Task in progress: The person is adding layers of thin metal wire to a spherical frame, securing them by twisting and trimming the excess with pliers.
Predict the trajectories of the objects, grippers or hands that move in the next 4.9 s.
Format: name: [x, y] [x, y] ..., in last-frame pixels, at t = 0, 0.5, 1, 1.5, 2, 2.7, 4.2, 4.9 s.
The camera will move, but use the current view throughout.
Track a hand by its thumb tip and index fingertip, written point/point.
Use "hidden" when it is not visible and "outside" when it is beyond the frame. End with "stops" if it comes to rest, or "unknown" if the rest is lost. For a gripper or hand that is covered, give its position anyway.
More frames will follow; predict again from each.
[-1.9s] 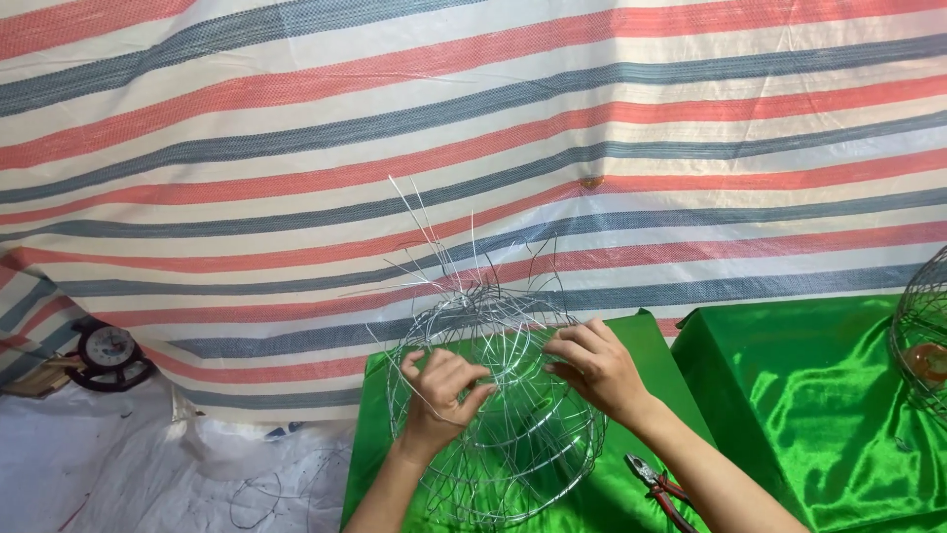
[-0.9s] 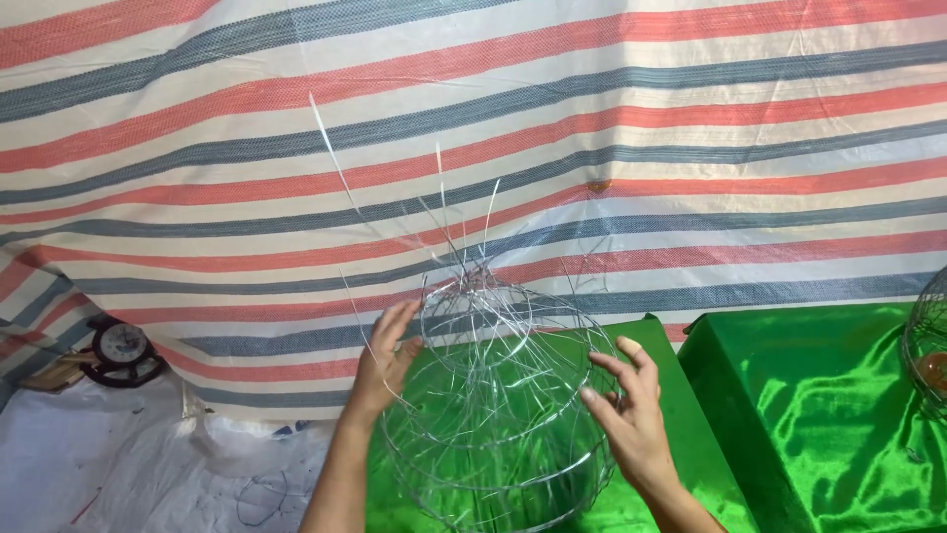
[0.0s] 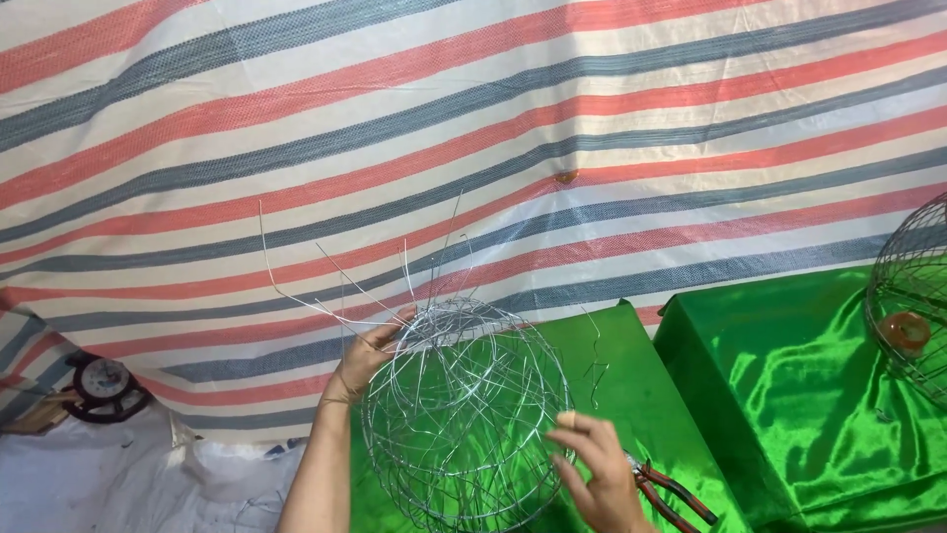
left hand: [401, 349]/[411, 314] [404, 345]/[411, 315] [404, 347]/[418, 327] [373, 338]/[395, 322] [479, 437]/[470, 411] [519, 448]/[470, 388] [516, 457]/[475, 395] [509, 455]/[493, 410]
right hand: [553, 457]/[549, 431] [557, 385]/[481, 366] [549, 404]/[491, 370] [553, 408]/[502, 369] [536, 398]/[486, 377] [634, 399]/[638, 383] [617, 395]/[613, 374] [578, 376]/[564, 363]

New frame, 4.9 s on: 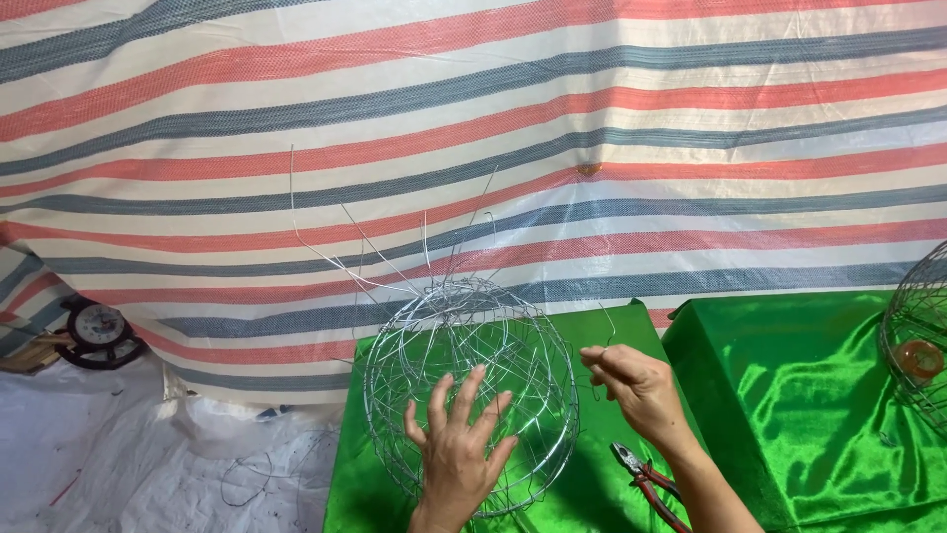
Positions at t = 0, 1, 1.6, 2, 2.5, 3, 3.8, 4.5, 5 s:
left hand: [516, 442]/[506, 396] [517, 444]/[504, 396] [505, 438]/[471, 380] [507, 443]/[494, 381] [509, 441]/[509, 378] [431, 396]/[425, 375] [461, 411]/[453, 401] [464, 414]/[452, 411] [470, 424]/[457, 420]
right hand: [595, 370]/[582, 356] [528, 359]/[535, 370] [546, 439]/[490, 356] [572, 376]/[493, 351] [549, 381]/[498, 362] [554, 379]/[499, 353] [538, 285]/[530, 272] [459, 286]/[449, 289] [476, 282]/[472, 293]

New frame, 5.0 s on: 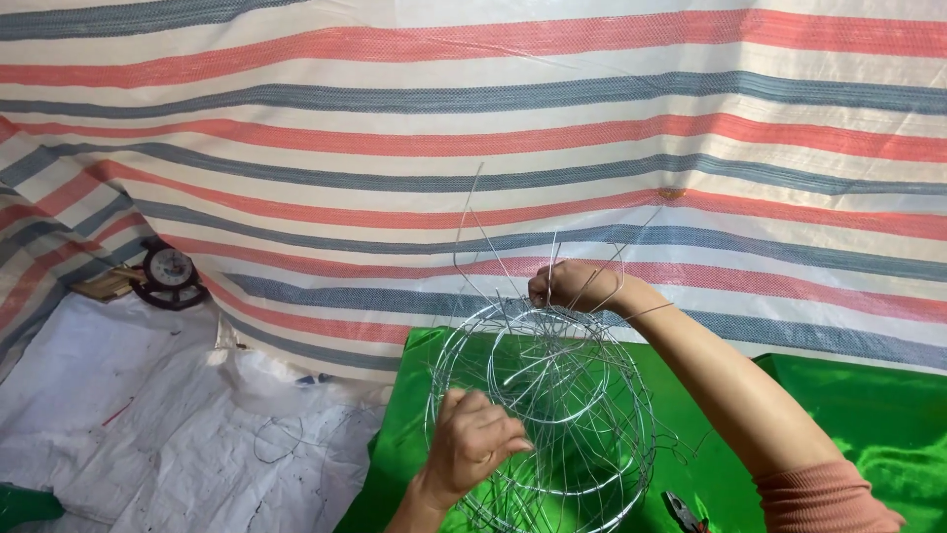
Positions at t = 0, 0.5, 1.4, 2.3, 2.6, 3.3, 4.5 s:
left hand: [532, 447]/[516, 438] [537, 447]/[521, 442] [539, 449]/[519, 447] [526, 452]/[517, 461] [529, 464]/[519, 459] [557, 447]/[549, 431] [534, 358]/[512, 333]
right hand: [546, 295]/[540, 306] [548, 289]/[537, 291] [528, 283]/[535, 292] [528, 270]/[534, 270] [531, 267]/[537, 269] [540, 265]/[552, 288] [587, 302]/[579, 309]

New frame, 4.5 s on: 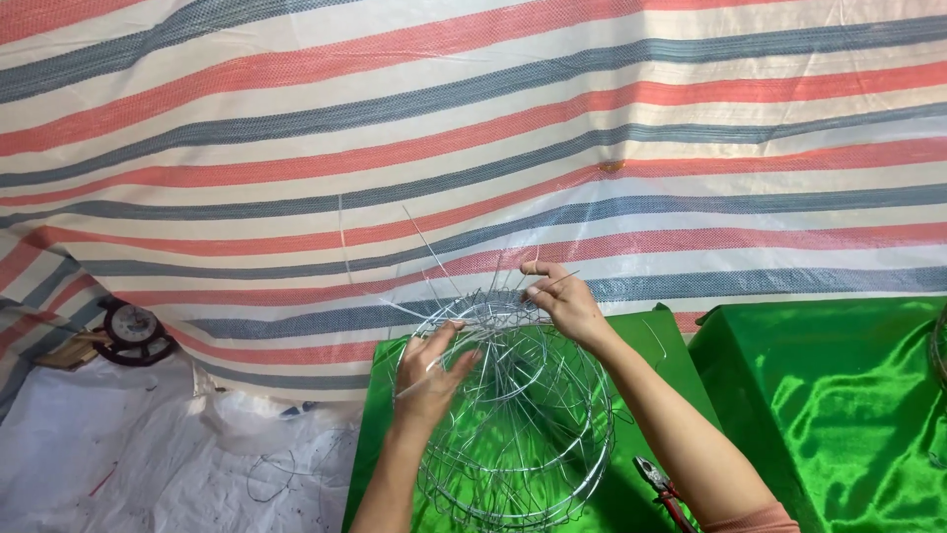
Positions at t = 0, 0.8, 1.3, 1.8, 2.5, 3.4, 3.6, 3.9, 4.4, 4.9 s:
left hand: [479, 356]/[458, 335] [483, 363]/[466, 337] [486, 364]/[469, 336] [486, 366]/[464, 326] [485, 365]/[467, 338] [498, 361]/[475, 329] [492, 367]/[469, 330] stops
right hand: [527, 291]/[522, 299] [545, 301]/[544, 303] [543, 295]/[528, 302] [554, 302]/[534, 303] [534, 292]/[527, 305] [526, 298]/[521, 293] [514, 303]/[512, 300] [505, 302]/[506, 300] [515, 295]/[512, 286] [545, 287]/[549, 290]

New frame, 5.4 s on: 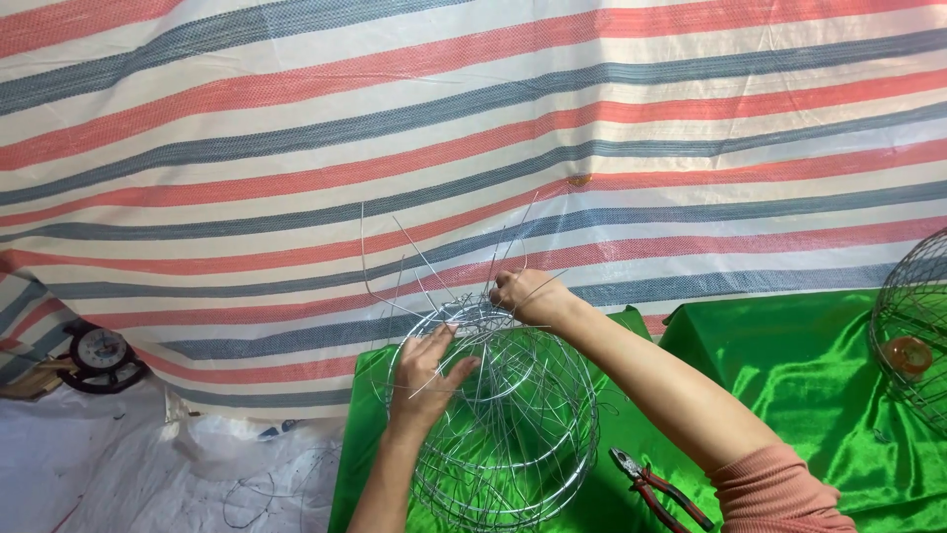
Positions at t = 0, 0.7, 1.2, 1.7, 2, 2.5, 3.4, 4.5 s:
spherical silver wire frame with loose wire ends: [494, 415] [495, 412] [496, 410] [489, 409] [481, 407] [476, 408] [482, 408] [490, 407]
left hand: [476, 362]/[454, 331] [481, 359]/[458, 333] [478, 354]/[455, 327] [439, 349]/[438, 325] [419, 368]/[421, 327] [442, 416]/[437, 393] [425, 393]/[441, 377] [454, 387]/[455, 365]
right hand: [508, 296]/[503, 307] [501, 304]/[471, 285] [527, 312]/[527, 309] [558, 319]/[548, 312] [572, 424]/[568, 422] [483, 434]/[480, 416] [429, 440]/[451, 429] [476, 412]/[494, 408]

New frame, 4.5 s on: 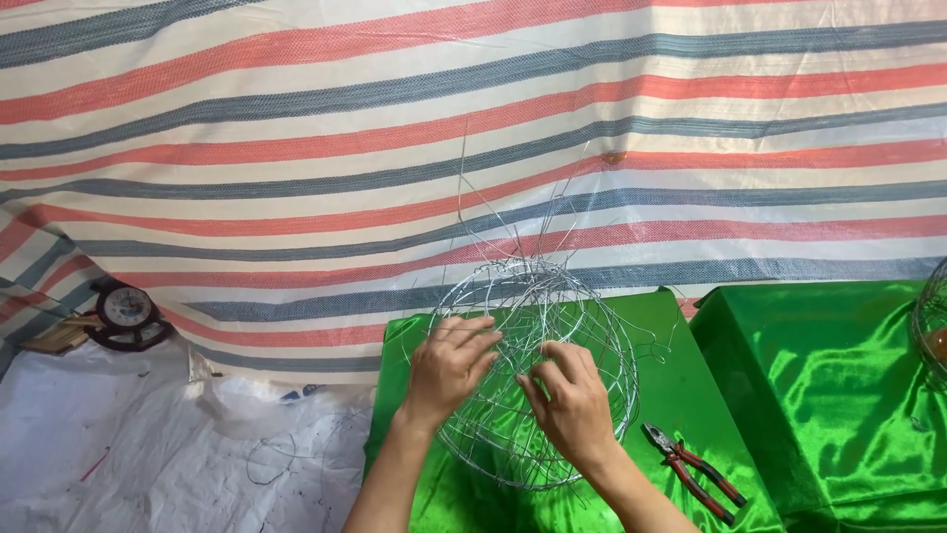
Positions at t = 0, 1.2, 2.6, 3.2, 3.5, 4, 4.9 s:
left hand: [496, 354]/[497, 332] [529, 354]/[534, 350] [528, 356]/[525, 367] [516, 367]/[515, 369] [517, 363]/[521, 370] [528, 362]/[515, 362] [501, 350]/[505, 327]
right hand: [518, 378]/[537, 376] [545, 410]/[546, 394] [582, 343]/[586, 359] [578, 348]/[557, 352] [573, 343]/[551, 335] [546, 339]/[548, 327] [604, 337]/[594, 352]

